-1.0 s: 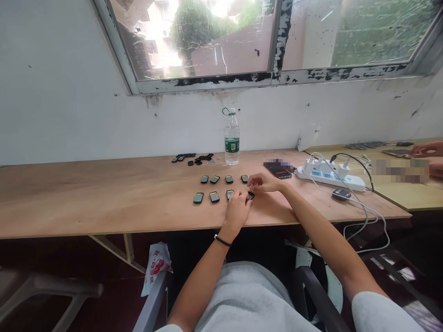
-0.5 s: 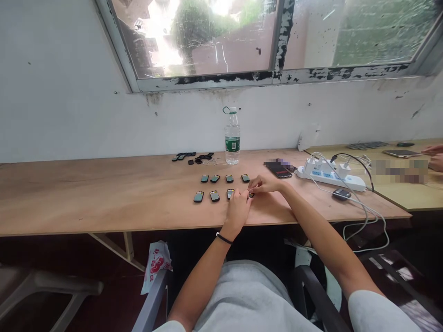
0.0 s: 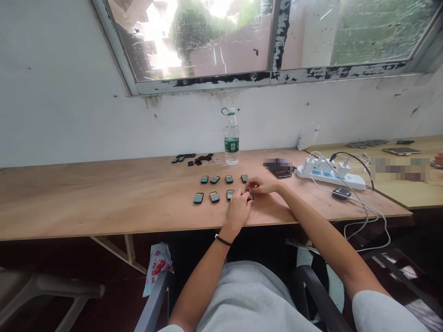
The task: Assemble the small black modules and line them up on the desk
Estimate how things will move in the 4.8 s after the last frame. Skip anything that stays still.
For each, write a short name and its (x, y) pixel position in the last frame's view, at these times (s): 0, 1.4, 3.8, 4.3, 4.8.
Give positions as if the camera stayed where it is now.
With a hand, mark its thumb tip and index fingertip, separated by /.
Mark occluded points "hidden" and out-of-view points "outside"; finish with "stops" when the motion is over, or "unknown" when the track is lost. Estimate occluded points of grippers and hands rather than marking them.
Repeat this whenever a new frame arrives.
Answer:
left hand: (251, 201)/(252, 200) (199, 184)/(200, 187) unknown

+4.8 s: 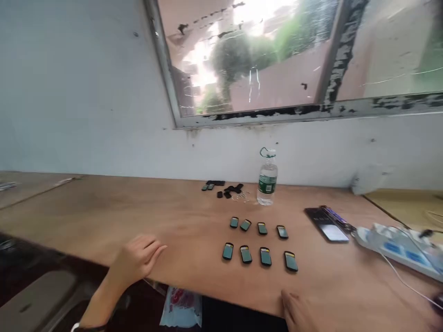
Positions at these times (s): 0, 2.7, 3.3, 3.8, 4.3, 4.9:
left hand: (164, 244)/(161, 251) (238, 221)/(237, 218) (235, 225)/(235, 223) (239, 227)/(234, 224) (238, 228)/(235, 223) (251, 230)/(249, 225)
right hand: (292, 301)/(281, 298) (252, 212)/(246, 214) (240, 223)/(239, 218) (238, 216)/(236, 214) unknown

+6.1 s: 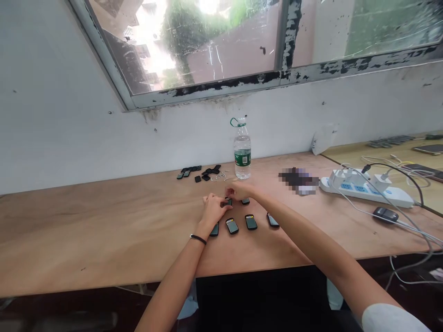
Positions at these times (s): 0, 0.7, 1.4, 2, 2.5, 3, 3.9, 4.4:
left hand: (231, 204)/(229, 204) (231, 205)/(229, 205) (249, 205)/(245, 204) (244, 205)/(244, 205) (247, 205)/(244, 205) (246, 205)/(246, 205) (263, 203)/(262, 202) (264, 204)/(262, 205)
right hand: (232, 197)/(228, 198) (234, 194)/(229, 196) (250, 202)/(245, 199) (248, 203)/(247, 198) (247, 195)/(244, 196) (246, 193)/(241, 195) (266, 200)/(265, 197) (265, 200)/(265, 195)

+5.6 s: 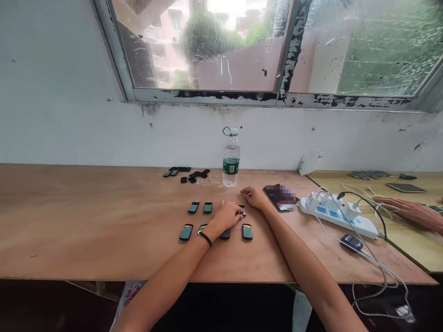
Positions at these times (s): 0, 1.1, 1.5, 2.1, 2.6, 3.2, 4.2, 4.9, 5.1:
small black module with screen: (186, 232) (186, 234) (184, 237) (183, 240) (181, 242) (183, 239) (188, 237) stops
small black module with screen: (203, 228) (203, 228) (203, 228) (203, 228) (203, 228) (203, 228) (204, 242) stops
left hand: (243, 217)/(244, 215) (188, 236)/(191, 229) (188, 244)/(189, 239) (183, 244)/(187, 243) (188, 244)/(188, 240) (187, 243)/(188, 238) (202, 246)/(204, 243) stops
right hand: (245, 196)/(240, 195) (240, 198)/(234, 199) (200, 231)/(191, 229) (197, 238)/(191, 234) (189, 235)/(187, 235) (203, 222)/(196, 225) (212, 240)/(209, 234) stops

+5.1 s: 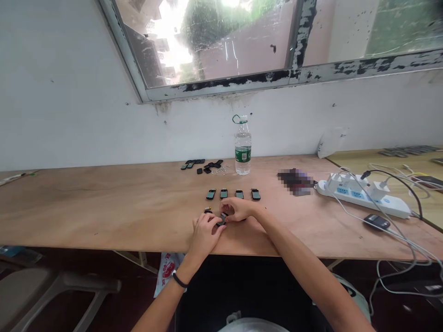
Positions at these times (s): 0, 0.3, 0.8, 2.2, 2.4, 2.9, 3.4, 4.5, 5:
left hand: (222, 225)/(222, 223) (222, 225)/(223, 223) (225, 226)/(224, 221) (246, 222)/(244, 217) (244, 223)/(242, 221) (244, 224)/(243, 222) (246, 224)/(243, 223) (248, 225)/(248, 223) (263, 223)/(264, 221)
right hand: (228, 222)/(224, 215) (227, 220)/(225, 214) (226, 208)/(224, 209) (246, 219)/(242, 213) (246, 220)/(245, 213) (246, 220)/(245, 213) (245, 217)/(243, 213) (267, 208)/(259, 207) (268, 218)/(263, 212)

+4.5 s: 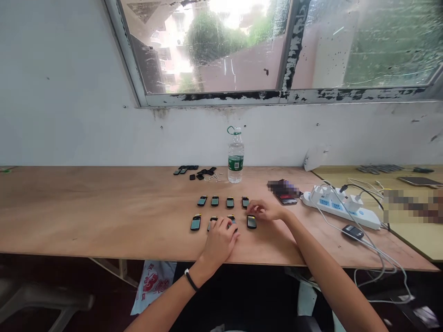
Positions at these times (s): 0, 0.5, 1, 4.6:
left hand: (237, 233)/(237, 231) (252, 231)/(252, 230) (252, 233)/(253, 232) outside
right hand: (256, 216)/(248, 215) (256, 227)/(252, 220) (254, 225)/(253, 220) unknown

